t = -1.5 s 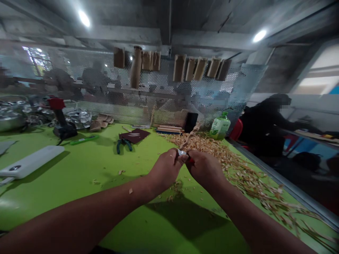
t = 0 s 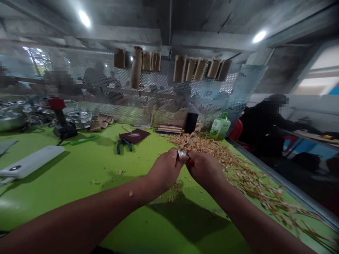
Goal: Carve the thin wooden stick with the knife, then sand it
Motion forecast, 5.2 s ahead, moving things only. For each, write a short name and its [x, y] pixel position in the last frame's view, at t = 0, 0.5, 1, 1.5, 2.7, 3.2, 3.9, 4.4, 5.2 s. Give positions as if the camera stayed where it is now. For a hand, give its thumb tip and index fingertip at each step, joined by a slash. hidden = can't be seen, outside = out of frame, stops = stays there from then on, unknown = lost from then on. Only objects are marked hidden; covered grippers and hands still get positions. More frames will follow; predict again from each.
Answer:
thin carved wooden stick: [187, 141] [184, 137] [182, 136] [183, 137] [185, 139] [179, 138] [182, 135] [186, 137] [187, 137]
red-handled utility knife: [189, 158] [189, 158] [185, 156] [186, 157] [187, 158] [199, 148] [197, 147] [186, 152] [186, 152]
left hand: [185, 155]/[178, 163] [186, 155]/[180, 160] [192, 160]/[179, 158] [189, 157]/[181, 159] [190, 156]/[182, 162] [179, 150]/[183, 149] [181, 149]/[186, 146] [183, 153]/[184, 152] [184, 150]/[182, 158]
right hand: [189, 159]/[191, 164] [189, 160]/[191, 165] [188, 162]/[191, 167] [188, 160]/[190, 165] [188, 160]/[191, 165] [195, 151]/[193, 149] [188, 147]/[193, 150] [182, 153]/[188, 161] [182, 154]/[188, 162]

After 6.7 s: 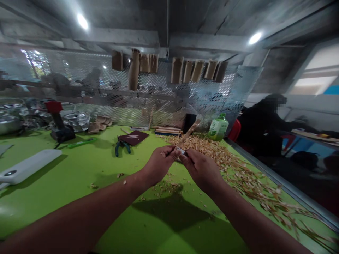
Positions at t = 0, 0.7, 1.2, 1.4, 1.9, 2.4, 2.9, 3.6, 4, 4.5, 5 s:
red-handled utility knife: [184, 153] [185, 154] [184, 154] [185, 154] [194, 148] [190, 147] [190, 148] [187, 151] [186, 153] stops
left hand: [182, 150]/[183, 156] [182, 150]/[182, 158] [181, 151]/[183, 157] [182, 151]/[183, 157] [179, 149]/[178, 153] [180, 149]/[182, 152] [182, 151]/[185, 151] [181, 150]/[182, 148] [180, 149]/[181, 152] [179, 152]/[185, 150] [183, 153]/[182, 158]
right hand: [180, 156]/[187, 164] [181, 156]/[188, 164] [180, 156]/[186, 165] [180, 156]/[187, 164] [185, 150]/[191, 157] [187, 150]/[187, 154] [186, 151]/[190, 159] [185, 152]/[186, 160] [180, 156]/[184, 160] [180, 158]/[186, 161] [181, 157]/[187, 162]

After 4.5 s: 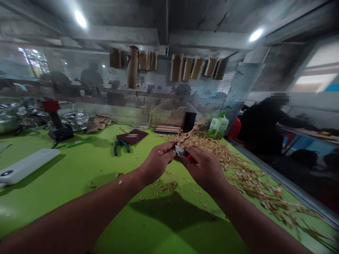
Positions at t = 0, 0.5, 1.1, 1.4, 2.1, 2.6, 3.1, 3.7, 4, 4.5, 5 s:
left hand: [179, 151]/[185, 148] [182, 151]/[182, 156] [182, 151]/[176, 159] [182, 151]/[176, 159] [182, 151]/[177, 160] [183, 151]/[178, 160] [182, 151]/[181, 158] [182, 152]/[181, 158] [183, 151]/[183, 157] [183, 151]/[181, 156] [182, 150]/[183, 154]

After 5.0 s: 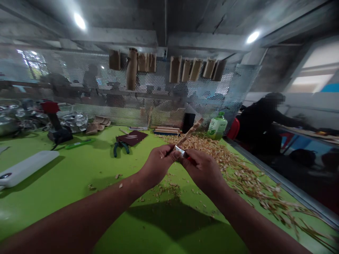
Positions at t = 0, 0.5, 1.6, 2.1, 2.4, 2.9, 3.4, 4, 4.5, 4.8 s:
thin carved wooden stick: [184, 138] [178, 134] [181, 135] [181, 134] [181, 135] [181, 136] [182, 137] [182, 138] stops
left hand: [181, 152]/[183, 155] [177, 146]/[180, 150] [180, 151]/[181, 143] [180, 151]/[180, 142] [180, 151]/[181, 144] [181, 150]/[183, 143] unknown

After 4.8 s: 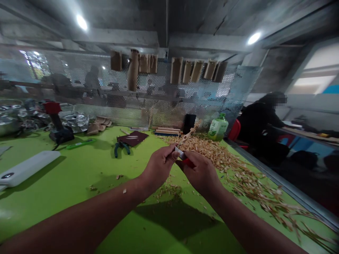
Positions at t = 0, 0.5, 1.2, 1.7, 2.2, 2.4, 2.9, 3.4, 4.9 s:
left hand: [180, 151]/[182, 149] [180, 151]/[182, 151] [184, 151]/[183, 154] [184, 153]/[182, 156] [182, 152]/[180, 158] [182, 152]/[182, 157] [181, 152]/[180, 159] stops
right hand: [180, 161]/[184, 164] [182, 161]/[183, 160] [179, 161]/[183, 164] [179, 161]/[184, 165] [181, 161]/[181, 160] [181, 161]/[181, 159] [181, 161]/[180, 160] [181, 160]/[181, 158] [181, 161]/[182, 162]

